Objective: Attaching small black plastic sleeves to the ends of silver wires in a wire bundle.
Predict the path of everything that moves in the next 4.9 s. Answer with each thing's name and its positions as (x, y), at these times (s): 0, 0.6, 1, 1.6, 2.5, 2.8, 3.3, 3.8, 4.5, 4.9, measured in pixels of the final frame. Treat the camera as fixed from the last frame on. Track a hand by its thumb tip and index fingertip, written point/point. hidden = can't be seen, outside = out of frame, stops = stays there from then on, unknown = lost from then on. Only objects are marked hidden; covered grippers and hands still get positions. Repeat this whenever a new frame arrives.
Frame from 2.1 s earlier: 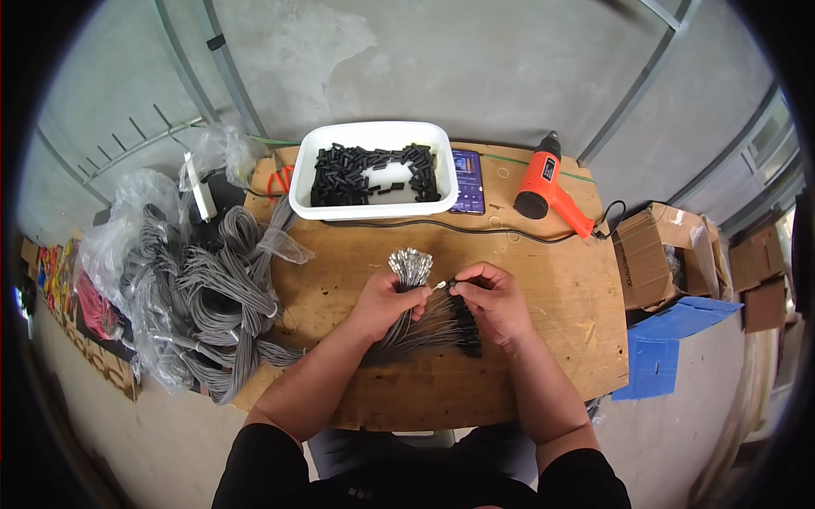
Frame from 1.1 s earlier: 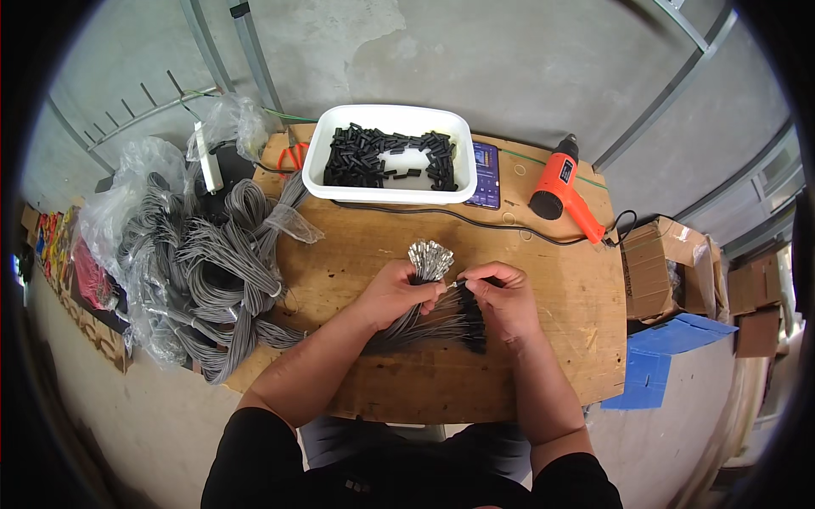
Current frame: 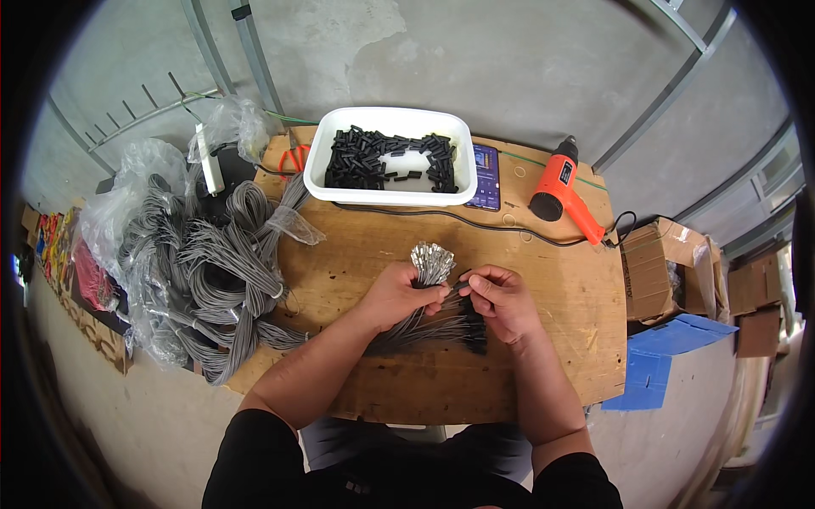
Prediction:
small black plastic sleeve: hidden hidden hidden hidden hidden (495, 260) (494, 265) (463, 276) (463, 278) (461, 282)
handful of black plastic sleeves: (491, 292) (486, 288) (483, 286) (482, 288) (505, 277) (503, 284) (499, 287) (495, 278) stops
right hand: (475, 276)/(467, 277) (478, 272)/(471, 270) (457, 288)/(455, 278) (456, 290)/(454, 284) (509, 258)/(497, 250) (502, 257)/(493, 249) (493, 264)/(484, 255) (476, 277)/(473, 269) (472, 280)/(469, 270) (468, 283)/(465, 275)

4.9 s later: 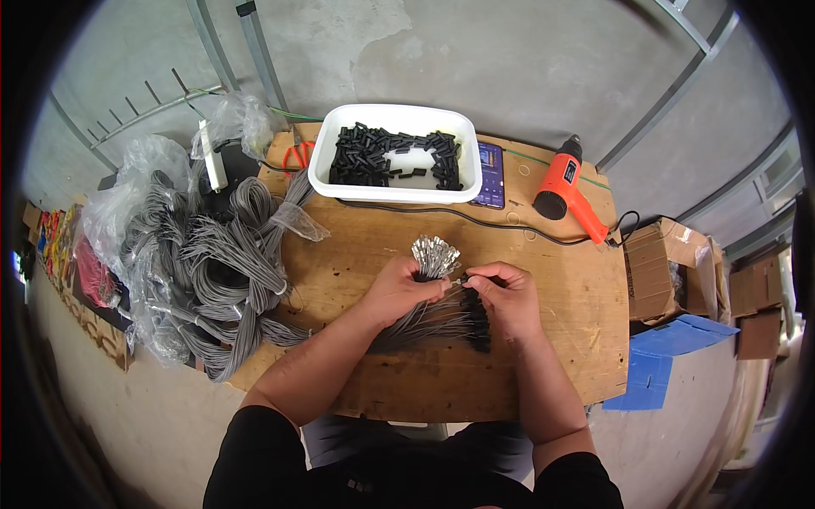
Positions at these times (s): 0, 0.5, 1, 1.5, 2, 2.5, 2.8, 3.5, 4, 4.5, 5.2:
small black plastic sleeve: hidden hidden hidden hidden hidden hidden hidden hidden (501, 261) (477, 268) (464, 275)
right hand: (472, 280)/(470, 272) (472, 280)/(470, 271) (483, 270)/(474, 273) (473, 278)/(466, 278) (478, 273)/(473, 271) (470, 279)/(470, 278) (467, 281)/(467, 280) (471, 282)/(467, 278) (510, 255)/(504, 249) (489, 262)/(478, 265) (469, 280)/(469, 271)

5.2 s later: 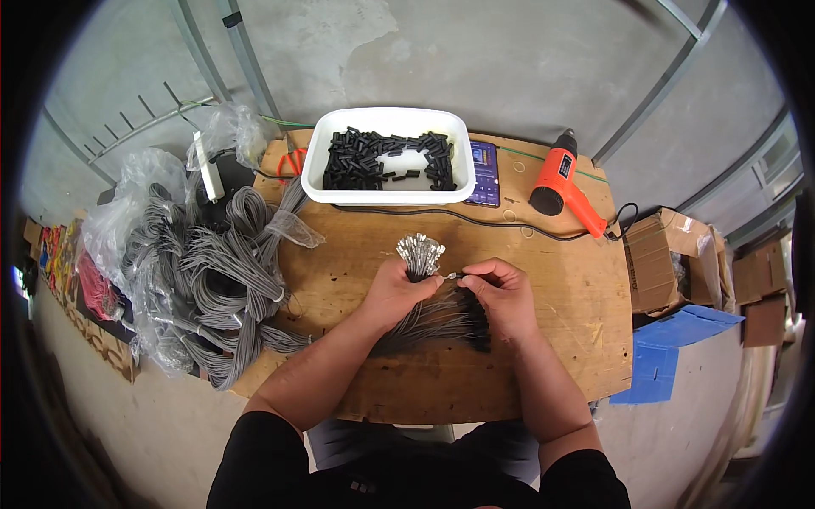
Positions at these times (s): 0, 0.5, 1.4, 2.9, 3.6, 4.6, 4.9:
right hand: (466, 280)/(466, 271) (468, 280)/(466, 273) (483, 268)/(475, 265) (475, 271)/(473, 267) (463, 277)/(461, 271) (462, 285)/(461, 286) (476, 274)/(472, 271)

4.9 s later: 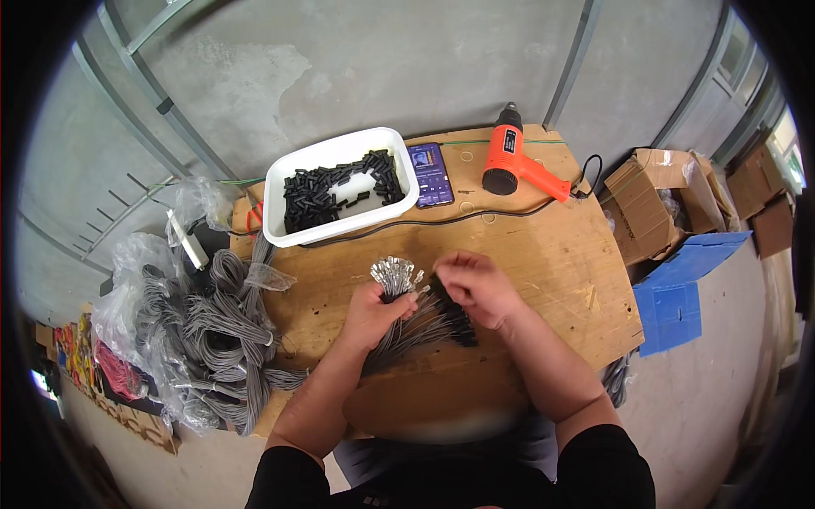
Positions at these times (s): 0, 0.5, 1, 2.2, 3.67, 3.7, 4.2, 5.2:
small black plastic sleeve: hidden (459, 252) (432, 277) (432, 282) (430, 289) (430, 289) (433, 279) hidden
right hand: (442, 274)/(439, 272) (466, 245)/(457, 242) (439, 276)/(431, 267) (439, 280)/(436, 271) (440, 277)/(434, 278) (441, 274)/(436, 276) (439, 275)/(435, 272) (454, 266)/(448, 261)

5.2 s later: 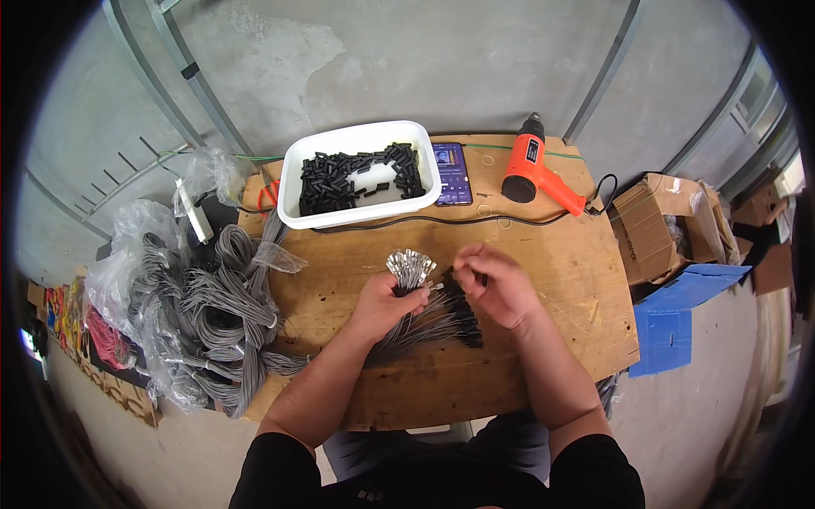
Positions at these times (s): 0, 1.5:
right hand: (469, 266)/(463, 260) (455, 275)/(454, 268)

